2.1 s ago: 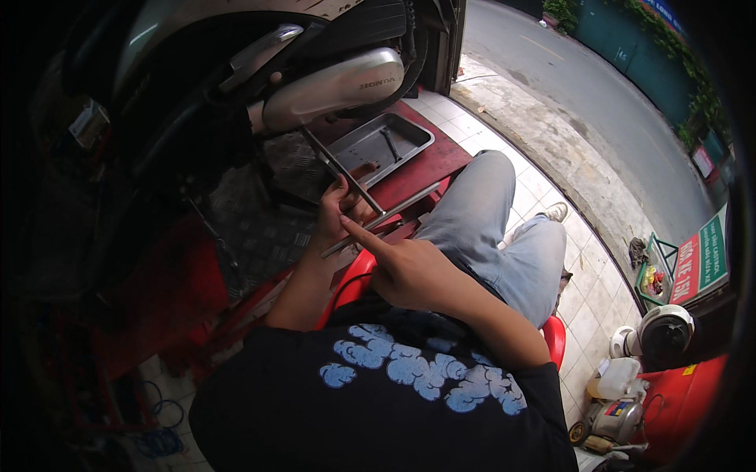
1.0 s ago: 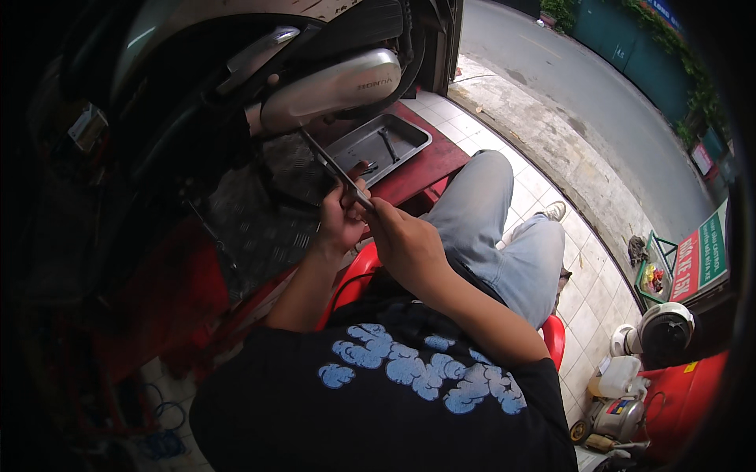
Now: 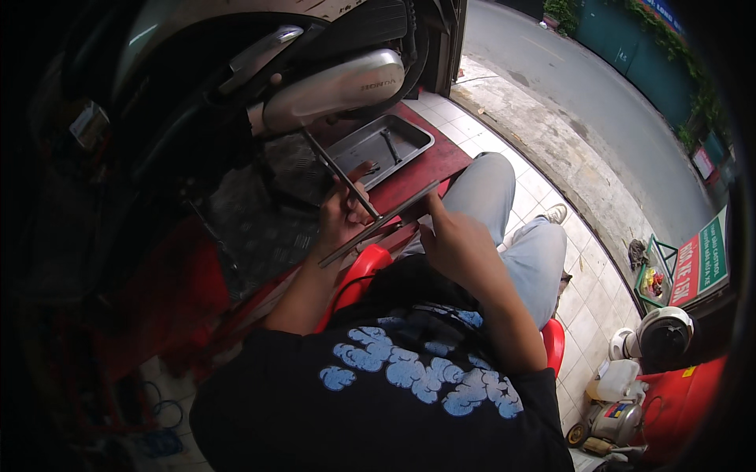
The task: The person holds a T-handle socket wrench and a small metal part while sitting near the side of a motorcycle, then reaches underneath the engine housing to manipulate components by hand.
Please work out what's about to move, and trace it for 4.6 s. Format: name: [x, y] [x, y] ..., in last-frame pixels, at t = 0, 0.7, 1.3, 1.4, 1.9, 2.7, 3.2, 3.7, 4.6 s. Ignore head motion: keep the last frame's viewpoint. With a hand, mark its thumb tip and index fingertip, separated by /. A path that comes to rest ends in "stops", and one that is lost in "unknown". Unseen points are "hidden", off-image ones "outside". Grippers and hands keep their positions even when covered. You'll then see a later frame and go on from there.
left hand: [339, 174]/[372, 166] [354, 177]/[388, 180] [346, 183]/[377, 182] [347, 183]/[376, 181] [339, 177]/[365, 172] [350, 184]/[380, 182] [343, 180]/[370, 175] [341, 178]/[367, 171] [328, 172]/[353, 164]
right hand: [418, 240]/[419, 197] [384, 232]/[388, 210] [365, 271]/[349, 222] [372, 275]/[354, 247] [387, 230]/[388, 201] [406, 238]/[402, 185] [391, 274]/[370, 225] [406, 264]/[391, 227] [400, 253]/[393, 204]

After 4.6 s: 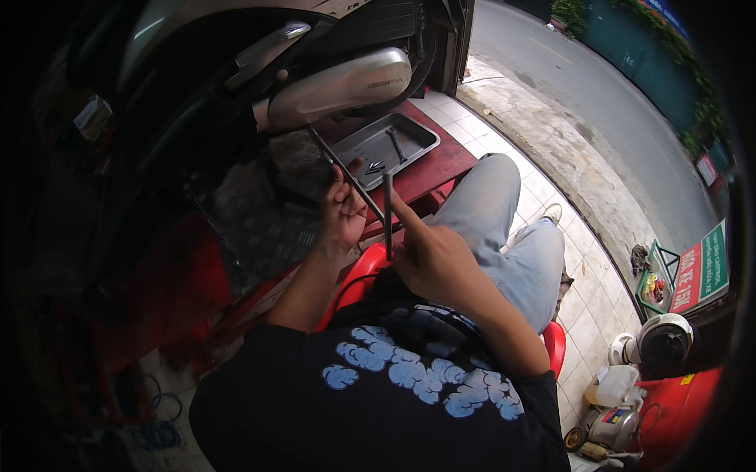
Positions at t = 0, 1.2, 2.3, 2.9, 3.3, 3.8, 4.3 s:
T-handle socket wrench: [357, 185] [394, 178] [403, 192] [393, 162] [397, 164] [408, 152] [405, 161]
left hand: [334, 170]/[359, 162] [309, 141]/[315, 149] [324, 139]/[334, 142] [363, 174]/[353, 177] [367, 154]/[373, 168] [401, 143]/[419, 160] [406, 159]/[425, 173]
right hand: [404, 254]/[398, 204] [431, 193]/[421, 191] [427, 194]/[419, 195] [423, 186]/[415, 182] [423, 183]/[411, 178] [447, 162]/[440, 161] [428, 190]/[438, 168]

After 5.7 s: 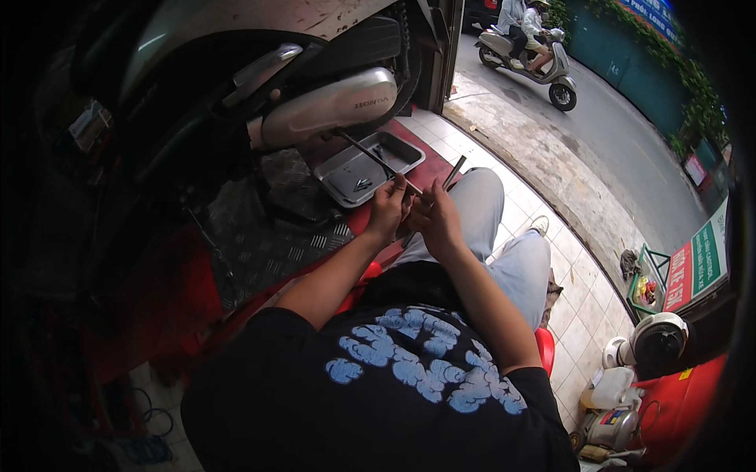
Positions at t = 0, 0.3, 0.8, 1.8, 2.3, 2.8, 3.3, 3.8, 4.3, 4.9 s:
left hand: [399, 175]/[410, 194] [403, 185]/[413, 196] [395, 176]/[408, 194] [397, 175]/[407, 191] [399, 174]/[406, 194] [395, 177]/[410, 191] [406, 185]/[415, 196] [395, 174]/[416, 182] [391, 175]/[410, 181] [387, 171]/[408, 176]
right hand: [436, 182]/[422, 193] [411, 193]/[408, 205] [414, 190]/[407, 205] [420, 182]/[413, 200] [417, 185]/[415, 203] [404, 206]/[405, 206] [413, 205]/[419, 183] [441, 221]/[439, 183] [437, 238]/[424, 197] [436, 231]/[422, 203]

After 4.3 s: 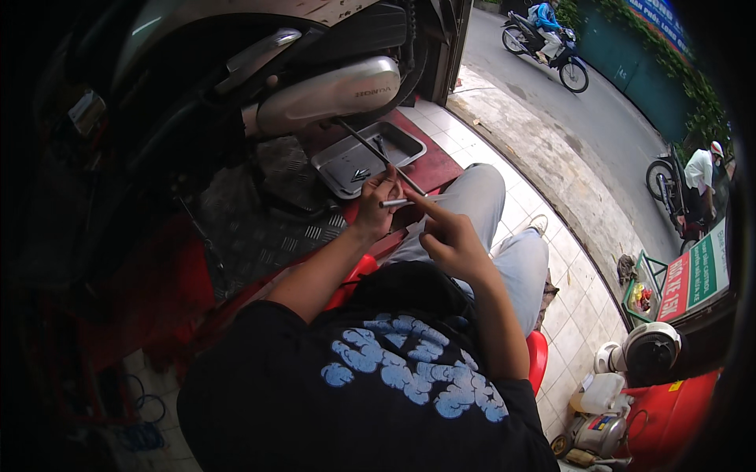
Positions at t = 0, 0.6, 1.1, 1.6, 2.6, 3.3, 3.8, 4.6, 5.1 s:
left hand: [390, 167]/[410, 174] [387, 162]/[408, 169] [388, 166]/[408, 171] [403, 178]/[423, 191] [393, 168]/[415, 179] [390, 166]/[412, 173] [388, 165]/[411, 171] [381, 163]/[405, 168] [382, 163]/[403, 168]
right hand: [434, 235]/[422, 192] [434, 228]/[420, 198] [410, 221]/[411, 194] [418, 241]/[404, 222] [433, 238]/[421, 201] [442, 235]/[427, 201] [447, 239]/[429, 211] [455, 229]/[445, 187] [448, 225]/[435, 196]

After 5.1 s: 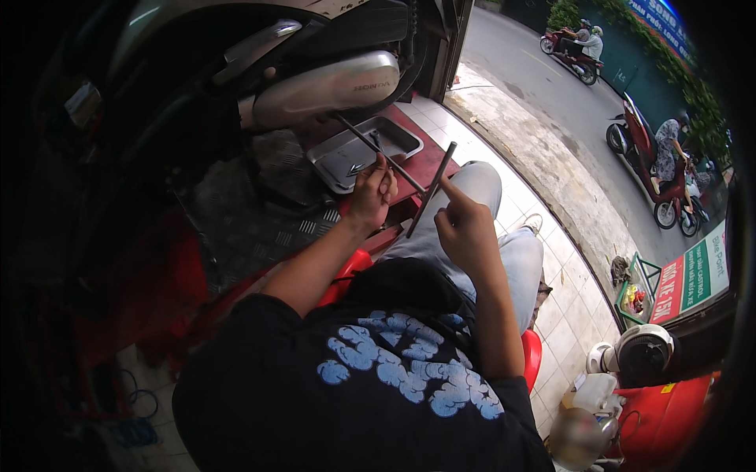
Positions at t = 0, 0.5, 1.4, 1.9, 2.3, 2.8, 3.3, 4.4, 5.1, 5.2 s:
T-handle socket wrench: [390, 162] [388, 163] [389, 164] [385, 161] [384, 161] [387, 162] [388, 162] [437, 167] [423, 173] [426, 171]
left hand: [379, 158]/[400, 164] [378, 156]/[400, 160] [377, 156]/[399, 160] [374, 155]/[398, 159] [374, 156]/[398, 160] [380, 161]/[407, 172] [378, 158]/[405, 165] [330, 124]/[342, 126] [330, 112]/[331, 120] [332, 112]/[333, 120]
right hand: [444, 223]/[431, 192] [434, 239]/[416, 205] [444, 229]/[429, 195] [417, 227]/[415, 192] [405, 214]/[411, 204] [421, 212]/[422, 194] [437, 226]/[432, 193] [438, 207]/[433, 196] [438, 211]/[430, 201] [438, 212]/[430, 202]

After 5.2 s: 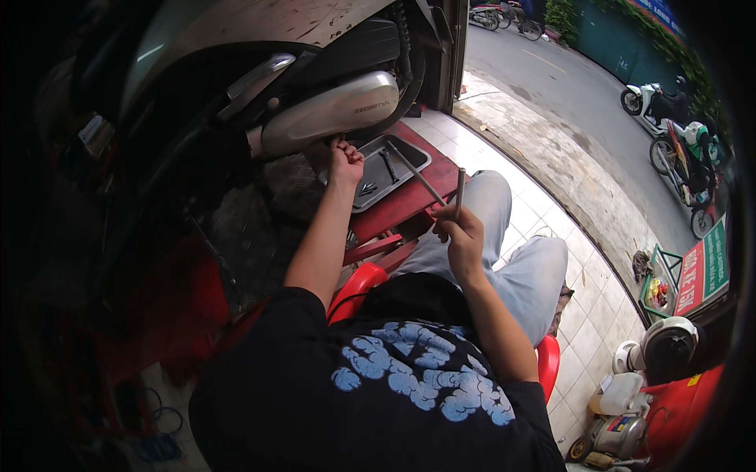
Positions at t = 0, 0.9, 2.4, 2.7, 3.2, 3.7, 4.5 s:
T-handle socket wrench: [428, 185] [380, 184] [388, 181] stops
left hand: [336, 135]/[338, 143] [368, 167]/[382, 162] [390, 182]/[414, 183] [399, 187]/[415, 195] [401, 186]/[420, 191] [394, 185]/[414, 190] [390, 185]/[413, 190]
right hand: [444, 224]/[434, 215] [398, 230]/[390, 224] [411, 212]/[406, 206] [413, 215]/[419, 193] [426, 247]/[414, 229] [423, 254]/[416, 213] [442, 223]/[444, 205]

